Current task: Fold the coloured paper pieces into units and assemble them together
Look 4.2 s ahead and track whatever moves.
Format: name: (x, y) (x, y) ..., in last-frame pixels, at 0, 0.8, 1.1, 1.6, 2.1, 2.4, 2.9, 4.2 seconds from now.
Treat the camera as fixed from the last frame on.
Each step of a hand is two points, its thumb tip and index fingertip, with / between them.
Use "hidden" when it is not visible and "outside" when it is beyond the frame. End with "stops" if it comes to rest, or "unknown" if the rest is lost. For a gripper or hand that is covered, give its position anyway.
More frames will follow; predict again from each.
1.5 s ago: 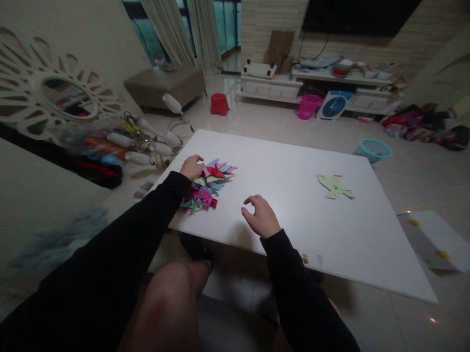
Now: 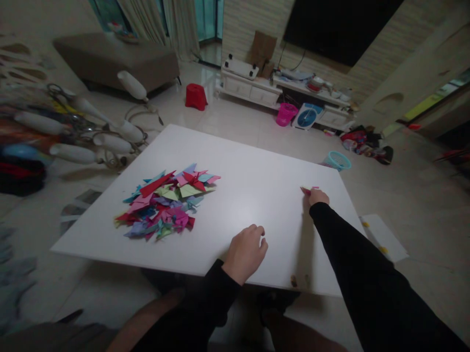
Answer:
light green paper pinwheel: (310, 191) (175, 150) (165, 172) (193, 169) (277, 238) (275, 253) (284, 273) (282, 280)
magenta paper pinwheel: (305, 193) (190, 160) (184, 178) stops
right hand: (311, 194)/(312, 195) (189, 152)/(191, 154) (185, 177)/(187, 178) (223, 177)/(217, 174) (281, 237)/(279, 232) (283, 244)/(283, 243) (297, 241)/(292, 236) (264, 249)/(264, 237)

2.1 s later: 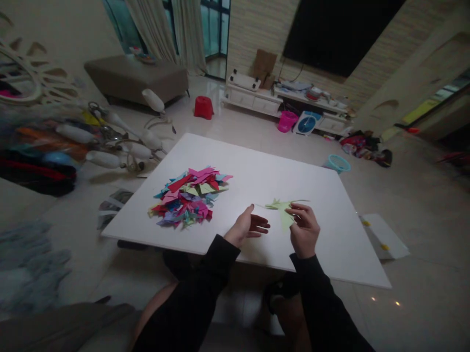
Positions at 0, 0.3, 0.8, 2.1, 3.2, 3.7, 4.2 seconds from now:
light green paper pinwheel: (283, 210) (283, 215) (290, 228) (288, 231) (291, 233) (289, 237) (288, 239)
left hand: (252, 205)/(267, 222) (256, 195)/(267, 206) (273, 219)/(267, 213) (276, 222)/(266, 213) (270, 224)/(261, 221) (261, 206)/(258, 211) (263, 203)/(254, 215)
right hand: (286, 216)/(285, 212) (288, 221)/(288, 219) (298, 219)/(294, 215) (274, 225)/(273, 219) (276, 225)/(272, 219) (272, 230)/(268, 223) (270, 232)/(265, 225)

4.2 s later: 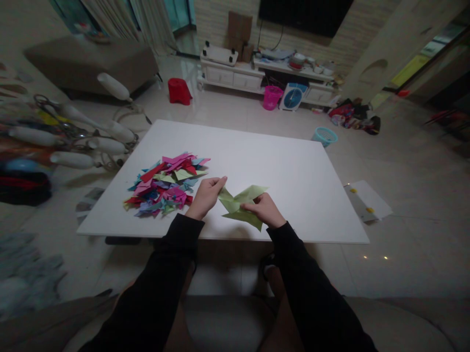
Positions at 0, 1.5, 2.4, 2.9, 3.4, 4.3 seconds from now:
light green paper pinwheel: (242, 205) (242, 207) (241, 205) (243, 205) (241, 206) (251, 193)
left hand: (230, 177)/(224, 192) (229, 179)/(223, 195) (228, 179)/(220, 191) (211, 170)/(212, 184) (227, 179)/(222, 191) (229, 204)/(227, 202)
right hand: (242, 206)/(238, 200) (240, 209)/(235, 203) (241, 208)/(236, 201) (241, 207)/(237, 201) (239, 207)/(237, 203) (252, 193)/(252, 192)

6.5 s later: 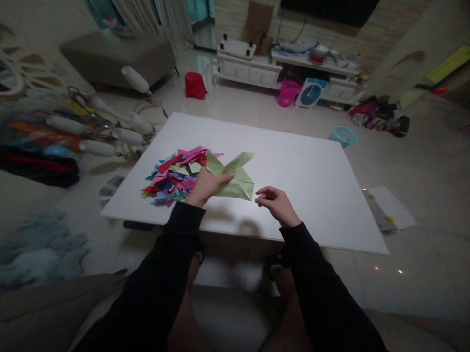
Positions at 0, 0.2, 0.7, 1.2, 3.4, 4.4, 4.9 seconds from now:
light green paper pinwheel: (232, 176) (246, 185) (256, 192) (247, 193) (300, 168) stops
magenta paper pinwheel: (191, 154) (191, 154) (191, 154) (191, 154) hidden (205, 144) (244, 178)
left hand: (237, 176)/(230, 169) (244, 186)/(240, 178) (246, 194)/(246, 188) (235, 191)/(236, 185) (242, 187)/(244, 188) (209, 159)/(211, 164) (231, 162)/(247, 174)
right hand: (255, 200)/(257, 195) (256, 192)/(258, 190) (249, 191)/(252, 191) (245, 189)/(245, 186) (281, 142)/(280, 140) (208, 146)/(206, 148) (257, 184)/(250, 183)

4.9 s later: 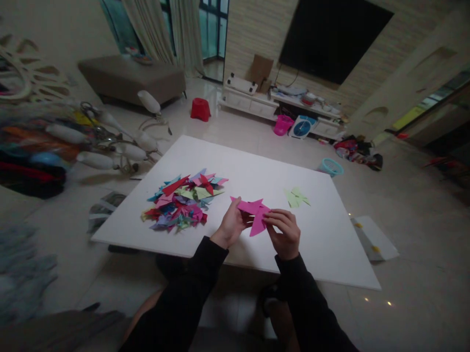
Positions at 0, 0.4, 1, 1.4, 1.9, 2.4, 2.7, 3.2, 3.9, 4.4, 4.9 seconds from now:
magenta paper pinwheel: (253, 212) (263, 211) (270, 223) (265, 221) (266, 220) (274, 230) (272, 230) (270, 231) (270, 231) (268, 226) (265, 228)
left hand: (243, 198)/(257, 210) (262, 211)/(257, 207) (271, 222)/(266, 218) (266, 219)/(260, 219) (268, 221)/(262, 216) (271, 229)/(259, 228) (271, 230)/(260, 226) (268, 230)/(259, 225) (267, 230)/(256, 227) (268, 224)/(258, 221) (265, 226)/(256, 224)
right hand: (267, 221)/(262, 221) (283, 222)/(278, 216) (275, 222)/(272, 223) (272, 223)/(269, 221) (276, 219)/(279, 214) (283, 216)/(280, 217) (287, 215)/(286, 217) (294, 214)/(291, 221) (294, 213)/(291, 220) (278, 222)/(275, 223) (265, 233)/(264, 231)

